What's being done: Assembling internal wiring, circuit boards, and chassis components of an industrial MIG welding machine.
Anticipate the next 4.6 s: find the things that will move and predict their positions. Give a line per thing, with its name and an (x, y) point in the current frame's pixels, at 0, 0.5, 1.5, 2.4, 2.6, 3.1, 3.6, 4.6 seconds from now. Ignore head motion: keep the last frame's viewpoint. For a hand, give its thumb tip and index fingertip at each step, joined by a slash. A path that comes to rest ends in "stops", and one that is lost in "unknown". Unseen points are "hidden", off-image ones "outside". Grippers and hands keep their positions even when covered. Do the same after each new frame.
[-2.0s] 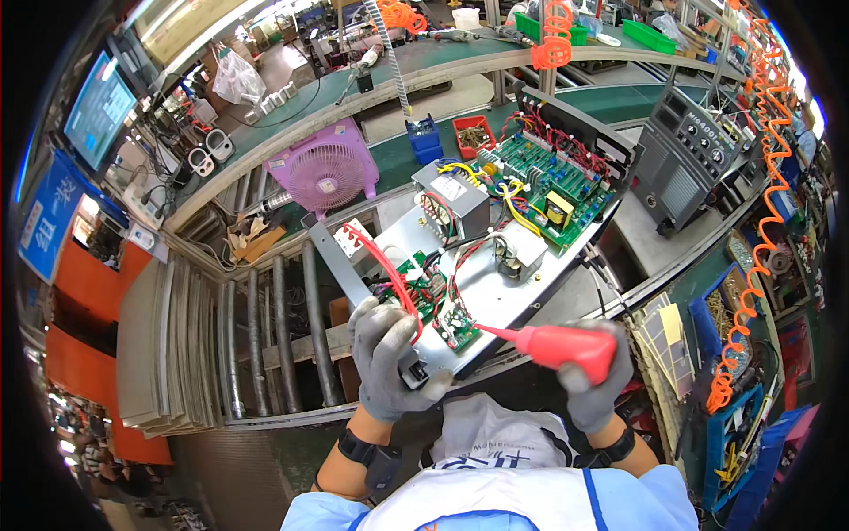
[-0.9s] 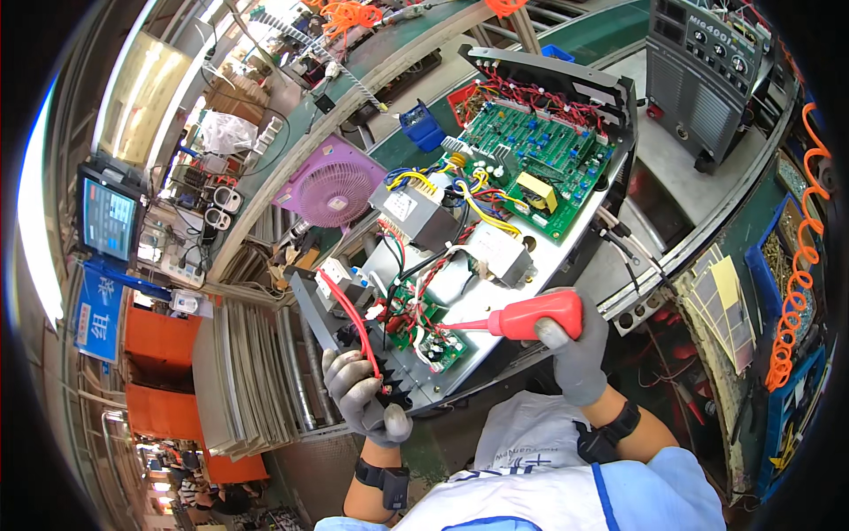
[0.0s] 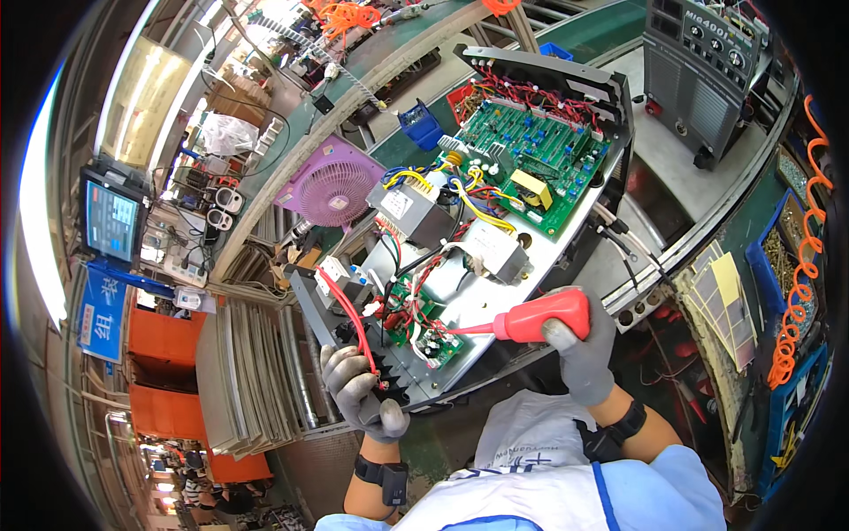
red glue squeeze bottle: (541, 317) (538, 322) (487, 320) (554, 306) (614, 285) (561, 213) (541, 227) (529, 223)
left hand: (394, 406)/(373, 380) (391, 400)/(371, 379) (458, 383)/(448, 358) (389, 385)/(354, 370) (391, 389)/(377, 380) (407, 384)/(396, 381) (385, 390)/(380, 382) (390, 381)/(384, 377)
right hand: (546, 322)/(556, 298) (538, 332)/(553, 305) (478, 338)/(495, 295) (555, 323)/(573, 283) (609, 307)/(642, 266) (555, 232)/(572, 192) (539, 250)/(548, 210) (542, 230)/(525, 201)

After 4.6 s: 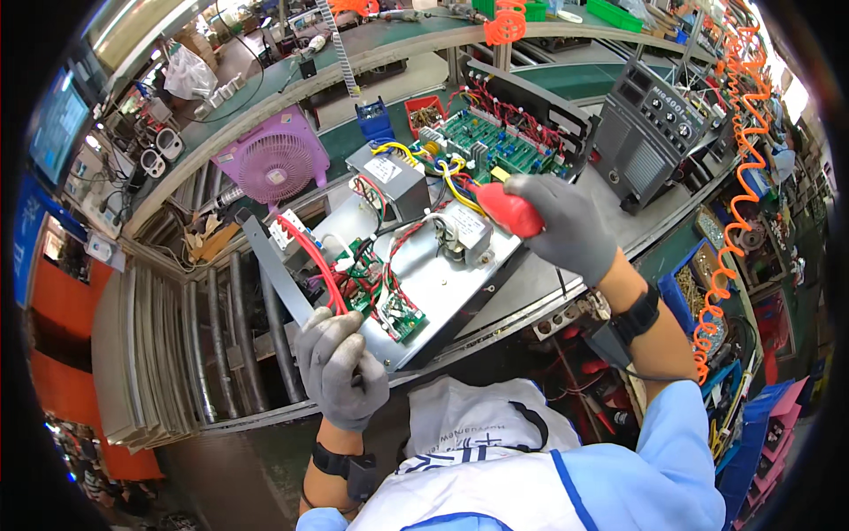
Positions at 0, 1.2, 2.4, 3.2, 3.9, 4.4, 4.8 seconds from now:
red glue squeeze bottle: (508, 210) (513, 225) (526, 238) (511, 242) (520, 248) (599, 254) (613, 231)
right hand: (515, 219)/(513, 189) (522, 240)/(523, 205) (525, 253)/(536, 219) (522, 259)/(521, 226) (527, 264)/(529, 230) (594, 265)/(620, 238) (604, 241)/(634, 225)

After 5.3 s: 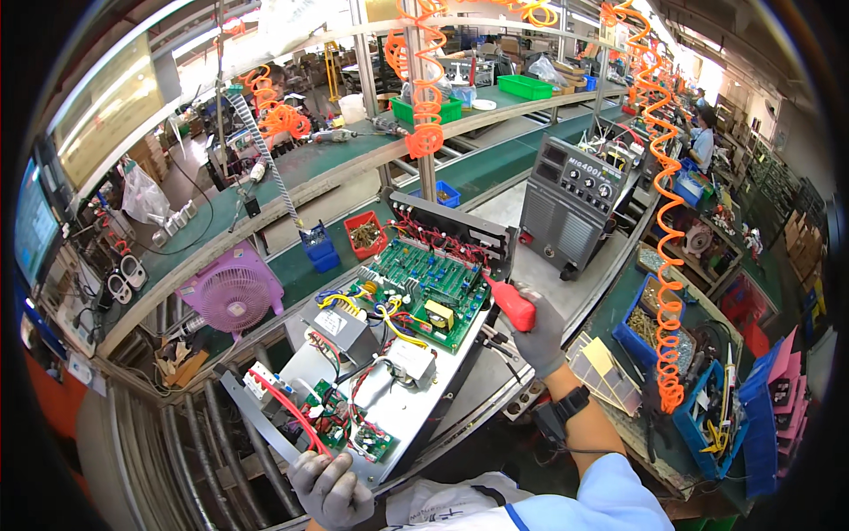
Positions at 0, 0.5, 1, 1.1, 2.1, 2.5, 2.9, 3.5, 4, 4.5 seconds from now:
red glue squeeze bottle: (512, 304) (538, 293) (538, 290) (537, 291) (527, 292) (523, 289) (510, 277) (536, 273) (519, 272) (531, 278)
left hand: (356, 482)/(351, 475) (336, 487)/(332, 478) (311, 488)/(294, 474) (313, 488)/(294, 474) (316, 493)/(304, 479) (325, 490)/(307, 476) (325, 491)/(311, 476) (321, 492)/(316, 475) (325, 491)/(322, 473) (324, 493)/(325, 477)
right hand: (504, 315)/(525, 293) (531, 300)/(552, 282) (544, 292)/(548, 283) (544, 292)/(547, 283) (523, 305)/(539, 281) (519, 300)/(534, 276) (516, 285)/(516, 258) (530, 286)/(544, 257) (528, 281)/(524, 258) (528, 290)/(541, 265)

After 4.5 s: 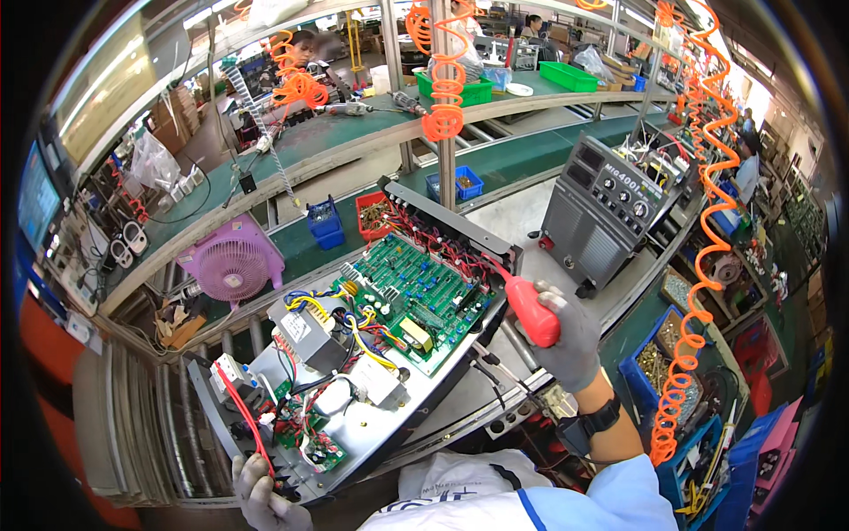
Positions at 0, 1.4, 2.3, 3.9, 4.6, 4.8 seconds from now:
red glue squeeze bottle: (531, 309) (512, 357) (512, 343) (577, 382) hidden hidden
left hand: (265, 493)/(268, 479) (257, 497)/(241, 464) (251, 504)/(236, 466) (303, 495)/(257, 465) (302, 503)/(249, 479) (305, 503)/(263, 483)
right hand: (525, 320)/(543, 298) (491, 363)/(510, 353) (498, 345)/(514, 337) (587, 394)/(579, 385) (633, 352)/(641, 334) (540, 311)/(543, 284)

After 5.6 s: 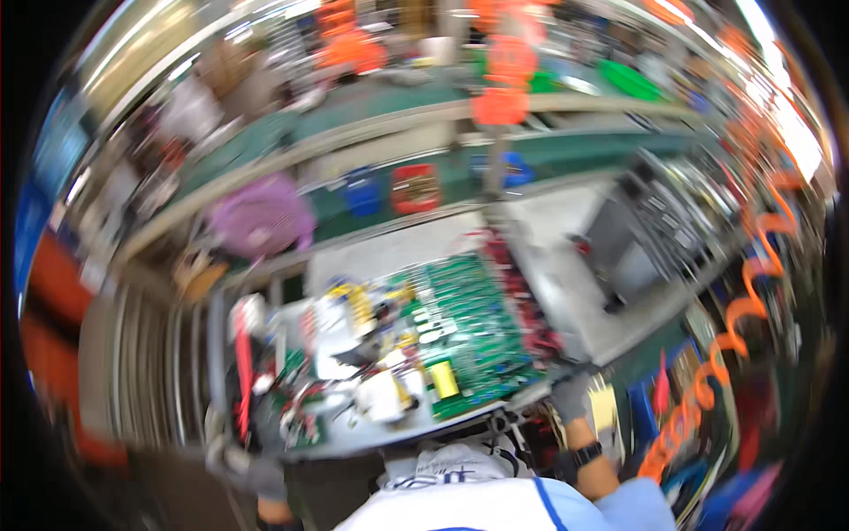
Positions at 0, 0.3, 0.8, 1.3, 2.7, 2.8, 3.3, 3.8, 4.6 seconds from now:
open welding machine chassis: (391, 358) (408, 303) stops
black-sleeved cable with ring lug: (525, 437) (525, 437) (525, 437) (525, 437) (525, 437) (525, 437) (525, 437) (525, 437) (486, 402)
left hand: (239, 434)/(225, 430) (335, 378)/(311, 366) (444, 383)/(432, 367) (413, 376)/(401, 359) (223, 385)/(208, 370) (221, 392)/(212, 378) (132, 436)/(129, 436) (409, 517)/(410, 514) (493, 410)/(487, 394)
right hand: (557, 366)/(557, 350) (540, 405)/(560, 391) (470, 517)/(472, 518) (407, 530)/outside (522, 503)/(526, 487) (546, 513)/(546, 496) (614, 456)/(605, 445) (535, 401)/(530, 395) (500, 397)/(496, 387)

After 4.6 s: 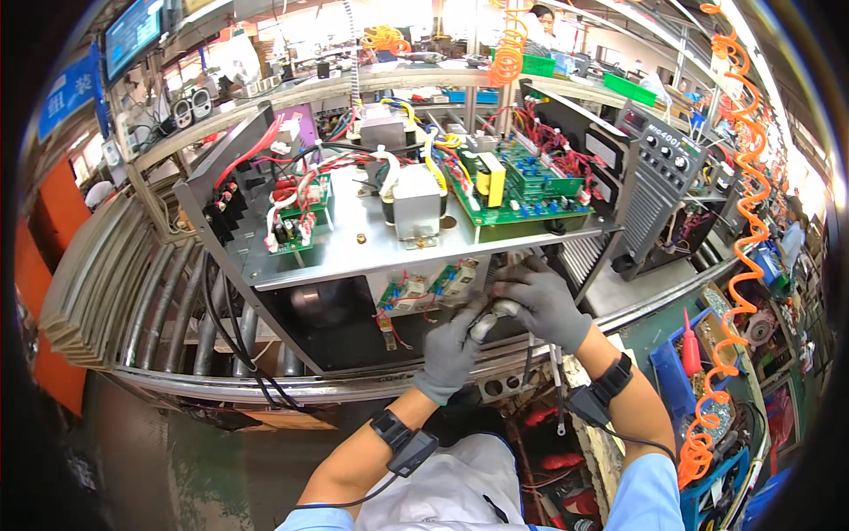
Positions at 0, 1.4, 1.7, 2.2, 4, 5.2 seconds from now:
black-sleeved cable with ring lug: (482, 316) (478, 327) (480, 322) (491, 324) (501, 334) hidden
white-sleeved cable with ring lug: (554, 365) (554, 365) (554, 365) (554, 365) (522, 355) (533, 347)
left hand: (491, 320)/(483, 308) (474, 338)/(484, 339) (471, 324)/(475, 328) (468, 330)/(475, 340) (446, 381)/(458, 359) (410, 322)/(414, 321)
right hand: (500, 310)/(496, 293) (515, 346)/(520, 343) (511, 342)/(499, 331) (564, 354)/(545, 341) (499, 383)/(490, 362) (429, 364)/(436, 349)

